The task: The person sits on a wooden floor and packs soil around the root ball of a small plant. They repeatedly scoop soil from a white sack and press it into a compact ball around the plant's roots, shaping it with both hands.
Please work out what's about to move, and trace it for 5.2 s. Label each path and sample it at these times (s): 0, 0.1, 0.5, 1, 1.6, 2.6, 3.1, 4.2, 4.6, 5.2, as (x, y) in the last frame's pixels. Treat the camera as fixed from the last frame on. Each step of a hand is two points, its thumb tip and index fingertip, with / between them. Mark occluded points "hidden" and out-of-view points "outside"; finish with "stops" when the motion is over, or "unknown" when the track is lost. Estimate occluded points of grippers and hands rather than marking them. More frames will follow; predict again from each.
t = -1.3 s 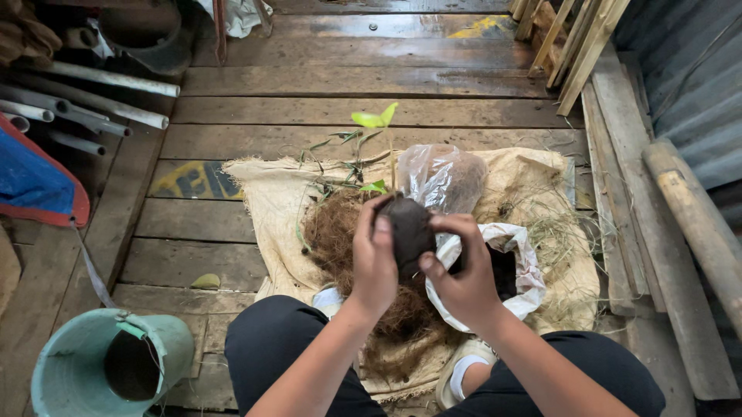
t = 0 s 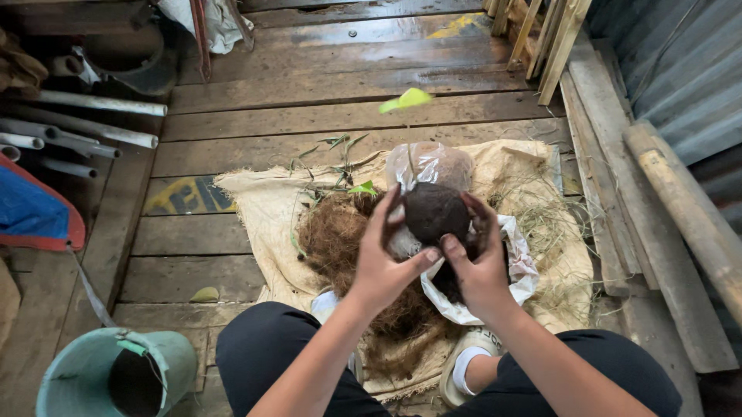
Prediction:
small plant with dark soil root ball: (436, 214) (438, 217) (390, 234) (408, 246) (422, 248) (395, 255) (389, 257) (389, 264) (413, 246) (408, 253)
left hand: (442, 258)/(400, 187) (437, 257)/(405, 190) (384, 221)/(378, 207) (389, 228)/(394, 217) (404, 226)/(411, 224) (377, 232)/(389, 228) (371, 235)/(383, 231) (368, 239)/(376, 234) (392, 220)/(409, 220) (384, 227)/(399, 215)
right hand: (445, 238)/(459, 200) (437, 245)/(459, 203) (485, 232)/(476, 215) (477, 272)/(479, 244) (463, 270)/(466, 247) (447, 281)/(450, 255) (443, 291)/(434, 275) (459, 274)/(459, 259) (479, 245)/(488, 237) (499, 224)/(508, 222)

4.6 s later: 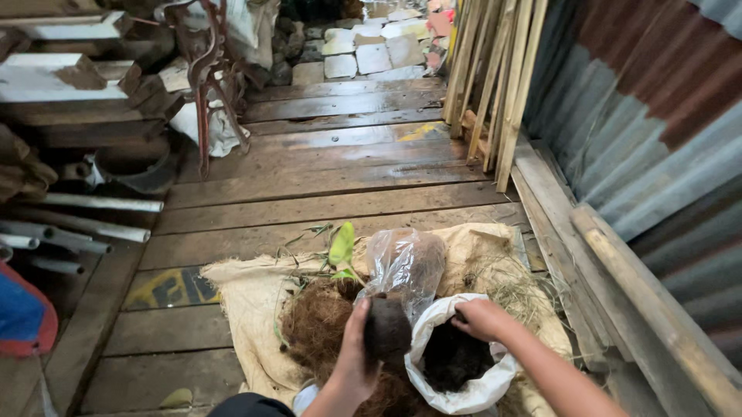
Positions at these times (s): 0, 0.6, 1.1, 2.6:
small plant with dark soil root ball: (386, 328) (381, 335) (376, 343) (376, 340)
left hand: (364, 303)/(381, 302) (356, 311)/(371, 298) stops
right hand: (454, 324)/(462, 315) (468, 302)/(477, 299) (453, 324)/(454, 311) (440, 307)/(450, 314)

